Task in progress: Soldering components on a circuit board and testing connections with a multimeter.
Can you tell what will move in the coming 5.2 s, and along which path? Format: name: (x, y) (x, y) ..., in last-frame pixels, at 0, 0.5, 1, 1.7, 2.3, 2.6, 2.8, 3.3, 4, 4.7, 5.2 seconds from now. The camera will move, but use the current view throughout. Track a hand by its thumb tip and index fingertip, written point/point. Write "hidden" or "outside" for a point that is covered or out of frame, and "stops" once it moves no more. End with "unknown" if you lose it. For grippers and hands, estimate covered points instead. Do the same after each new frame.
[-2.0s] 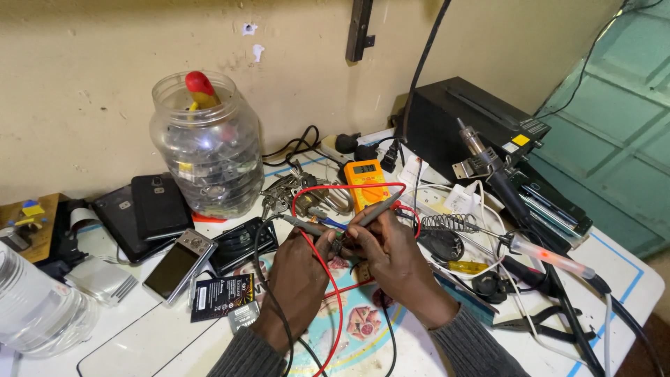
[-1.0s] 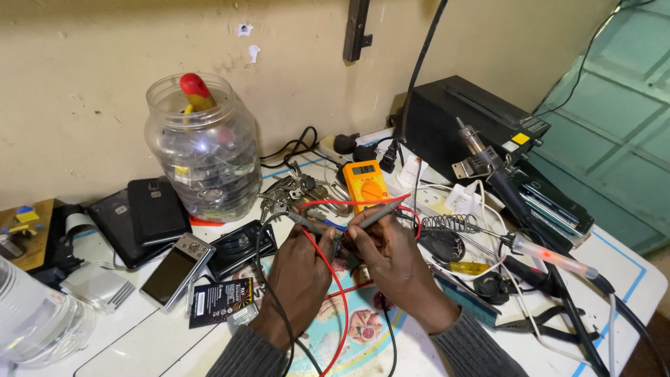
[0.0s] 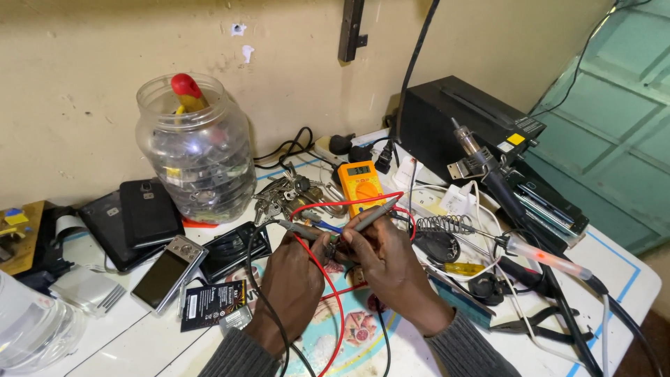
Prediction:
left hand: (314, 253)/(326, 246) (324, 237)/(331, 249) (319, 239)/(324, 247) (318, 255)/(326, 238) (317, 245)/(317, 265) (320, 237)/(324, 243) (316, 237)/(322, 246) (317, 239)/(322, 245) stops

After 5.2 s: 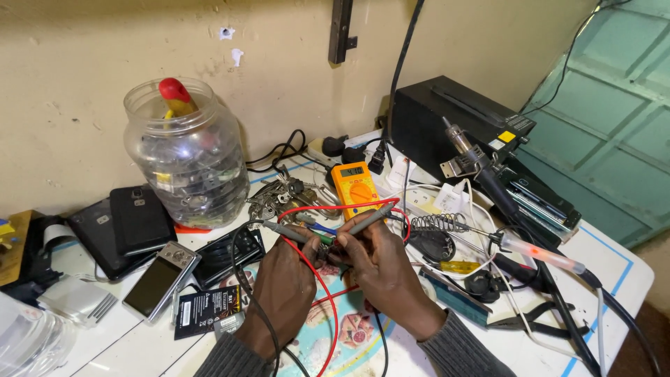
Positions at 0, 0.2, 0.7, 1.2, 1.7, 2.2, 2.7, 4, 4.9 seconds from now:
grey multimeter probe with black lead: (288, 231) (286, 233) (288, 233) (282, 230) (280, 232) (276, 228) (273, 227) (288, 234) (296, 236)
grey multimeter probe with red lead: (367, 221) (368, 220) (372, 219) (366, 221) (378, 215) (375, 225) (356, 255) (365, 255) (370, 223)
left hand: (310, 246)/(317, 250) (313, 243)/(317, 251) (312, 242)/(315, 246) (311, 234)/(318, 243) (309, 235)/(316, 241) (307, 233)/(315, 237) (307, 234)/(315, 239) (304, 247)/(322, 257) (319, 244)/(329, 256)
right hand: (343, 235)/(341, 237) (341, 235)/(342, 238) (347, 231)/(342, 232) (340, 235)/(338, 237) (356, 225)/(352, 227) (354, 230)/(342, 230) (331, 248)/(326, 247) (338, 250)/(331, 244) (339, 246)/(341, 237)

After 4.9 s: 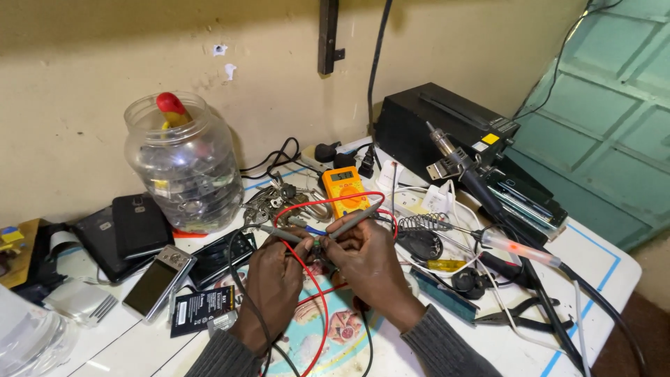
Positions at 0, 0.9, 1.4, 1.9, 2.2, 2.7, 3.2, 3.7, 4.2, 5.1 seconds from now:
grey multimeter probe with red lead: (354, 221) (346, 234) (347, 232) (350, 231) (351, 230) (351, 232) (353, 231) (349, 237) (355, 236) (354, 230)
small green circuit board: (319, 243) (318, 247) (318, 250) (319, 250) (321, 247) (318, 249) (315, 257) (313, 260) (317, 256) (316, 250)
left hand: (305, 241)/(316, 253) (308, 241)/(310, 266) (307, 243)/(315, 252) (301, 249)/(307, 267) (300, 251)/(313, 260) (306, 247)/(309, 265) (308, 252)/(311, 252) (303, 248)/(307, 248) (304, 246)/(312, 247) (304, 242)/(307, 242)
right hand: (324, 243)/(327, 234) (323, 247)/(329, 252) (321, 247)/(323, 241) (324, 248)/(323, 240) (323, 250)/(322, 241) (323, 250)/(322, 240) (325, 253)/(324, 240) (321, 256)/(319, 244) (321, 255)/(325, 243) (324, 248)/(327, 236)

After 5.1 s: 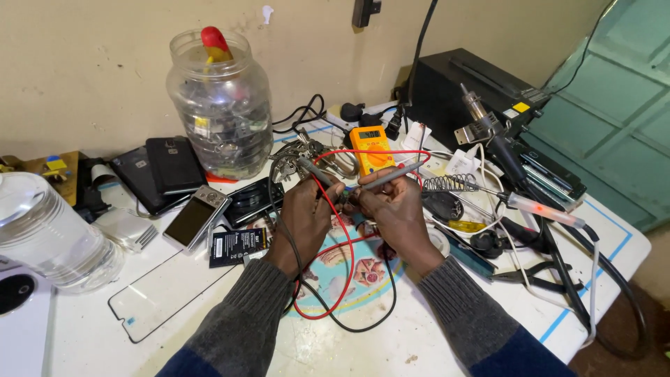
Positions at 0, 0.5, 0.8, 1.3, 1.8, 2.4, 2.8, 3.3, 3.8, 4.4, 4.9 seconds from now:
grey multimeter probe with black lead: (317, 173) (326, 177) (325, 176) (319, 185) (334, 189) (322, 173) (326, 174) stops
grey multimeter probe with red lead: (387, 178) (389, 178) (387, 174) (389, 180) (390, 192) (397, 175) (399, 178) (400, 181) stops
small green circuit board: (349, 196) (350, 197) (351, 194) (350, 202) (355, 208) (357, 195) stops
left hand: (337, 187)/(338, 189) (341, 191)/(345, 194) (339, 189)/(346, 192) (338, 197)/(344, 198) (345, 198)/(349, 201) (345, 186)/(347, 190) (346, 191)/(346, 193) (346, 188)/(350, 193) (343, 194)/(345, 197) (344, 192)/(349, 194) (348, 192)/(350, 194)

